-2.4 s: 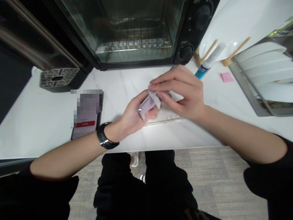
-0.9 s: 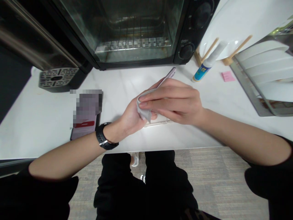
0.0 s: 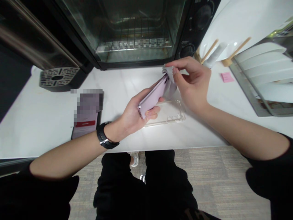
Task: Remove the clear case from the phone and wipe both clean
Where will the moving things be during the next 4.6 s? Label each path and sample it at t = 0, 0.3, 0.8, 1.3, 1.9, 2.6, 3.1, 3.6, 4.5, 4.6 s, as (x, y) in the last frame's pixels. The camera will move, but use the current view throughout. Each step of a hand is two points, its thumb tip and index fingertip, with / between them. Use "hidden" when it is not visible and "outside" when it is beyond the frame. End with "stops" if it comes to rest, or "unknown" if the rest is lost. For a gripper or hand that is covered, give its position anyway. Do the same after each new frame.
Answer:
lilac smartphone: (154, 96) (154, 96) (149, 104) (164, 83) (151, 98) (152, 98) (166, 82) (148, 106) (154, 95) (154, 96)
grey cleaning cloth: (170, 81) (170, 82) (154, 95) (146, 108) (161, 82) (163, 83) (159, 89) (154, 96) (171, 76) (170, 76)
left hand: (153, 87)/(164, 88) (153, 86)/(165, 86) (153, 88)/(155, 98) (152, 90)/(154, 94) (152, 86)/(160, 93) (152, 87)/(162, 93) (157, 96)/(150, 102) (153, 87)/(154, 100) (153, 86)/(165, 86) (152, 86)/(164, 88)
right hand: (171, 67)/(164, 68) (170, 67)/(164, 68) (160, 93)/(148, 92) (153, 104)/(140, 100) (166, 78)/(156, 77) (165, 75)/(157, 76) unknown

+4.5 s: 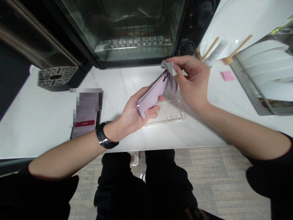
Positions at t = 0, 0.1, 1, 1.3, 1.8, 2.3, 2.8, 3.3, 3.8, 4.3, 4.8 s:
lilac smartphone: (154, 94) (153, 95) (151, 100) (150, 102) (153, 96) (152, 98) (146, 105) (148, 105) (153, 96) (156, 92) (147, 104)
grey cleaning cloth: (170, 75) (170, 74) (145, 107) (155, 89) (169, 76) (167, 79) (149, 96) (154, 94) (169, 77) (173, 65) (153, 90)
right hand: (170, 62)/(164, 63) (170, 64)/(163, 66) (155, 106)/(139, 108) (161, 84)/(148, 86) (168, 67)/(164, 66) (169, 71)/(160, 71) (157, 91)/(141, 91) (161, 91)/(146, 91) (170, 67)/(163, 70) (175, 67)/(167, 64) (162, 90)/(146, 89)

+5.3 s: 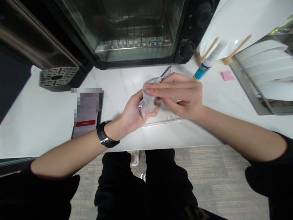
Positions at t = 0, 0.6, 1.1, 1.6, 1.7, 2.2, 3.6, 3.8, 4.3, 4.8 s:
lilac smartphone: (153, 95) (154, 94) (149, 104) (168, 73) (145, 107) (151, 99) (142, 85) (144, 84) (158, 81) (161, 88)
grey cleaning cloth: (149, 96) (170, 73) (152, 88) (148, 99) (152, 89) (160, 85) (168, 94) (168, 95) (181, 69) (185, 56)
left hand: (151, 85)/(153, 94) (152, 84)/(163, 86) (153, 82)/(153, 97) (155, 83)/(153, 99) (155, 81)/(153, 98) (157, 81)/(163, 91) (164, 93)/(152, 81) (161, 92)/(153, 80) (164, 98)/(158, 80) (165, 98)/(160, 78)
right hand: (162, 96)/(144, 95) (169, 67)/(164, 67) (160, 97)/(144, 93) (152, 107)/(141, 103) (155, 99)/(144, 92) (161, 91)/(154, 79) (162, 86)/(157, 90) (160, 84)/(156, 88) (182, 75)/(179, 74) (183, 83)/(195, 40)

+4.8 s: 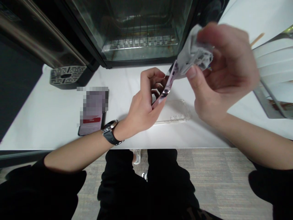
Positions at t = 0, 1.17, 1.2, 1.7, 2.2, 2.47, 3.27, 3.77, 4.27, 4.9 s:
lilac smartphone: (167, 87) (164, 96) (165, 95) (163, 94) (157, 95) (162, 92) (158, 96) (158, 95) (163, 91) (155, 97)
grey cleaning cloth: (193, 55) (182, 81) (182, 76) (181, 76) (175, 93) (180, 72) (179, 85) (180, 84) (183, 65) (174, 98)
left hand: (170, 98)/(165, 77) (175, 99)/(175, 86) (175, 99)/(175, 87) (174, 98)/(174, 87) (174, 98)/(171, 82) (174, 98)/(172, 83) (174, 100)/(171, 85) (174, 100)/(172, 85) (174, 96)/(173, 86) (172, 100)/(171, 81)
right hand: (190, 82)/(204, 39) (181, 94)/(175, 82) (183, 88)/(177, 75) (181, 91)/(174, 76) (179, 104)/(172, 88) (182, 85)/(173, 73) (179, 99)/(169, 92) (178, 98)/(171, 88) (184, 75)/(174, 67) (179, 111)/(168, 107)

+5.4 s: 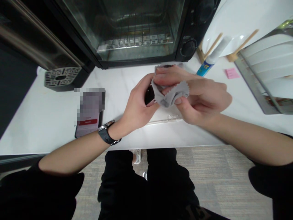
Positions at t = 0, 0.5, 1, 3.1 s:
lilac smartphone: (150, 95) (156, 90) (156, 93) (158, 91)
grey cleaning cloth: (170, 94) (172, 85) (175, 75) (178, 65)

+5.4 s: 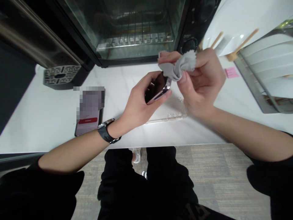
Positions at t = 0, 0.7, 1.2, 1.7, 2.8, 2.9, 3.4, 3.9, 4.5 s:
lilac smartphone: (158, 89) (157, 92) (158, 89) (157, 92) (158, 93) (158, 89) (165, 75) (164, 78) (163, 73)
grey cleaning cloth: hidden (177, 81) (178, 68) (177, 76) (181, 78) (182, 69) (194, 46) (190, 52) (152, 87)
left hand: (172, 94)/(168, 82) (170, 94)/(167, 86) (173, 92)/(167, 84) (172, 95)/(168, 84) (173, 92)/(171, 87) (170, 89)/(168, 77) (158, 93)/(163, 87) (157, 95)/(164, 75) (154, 95)/(150, 79)

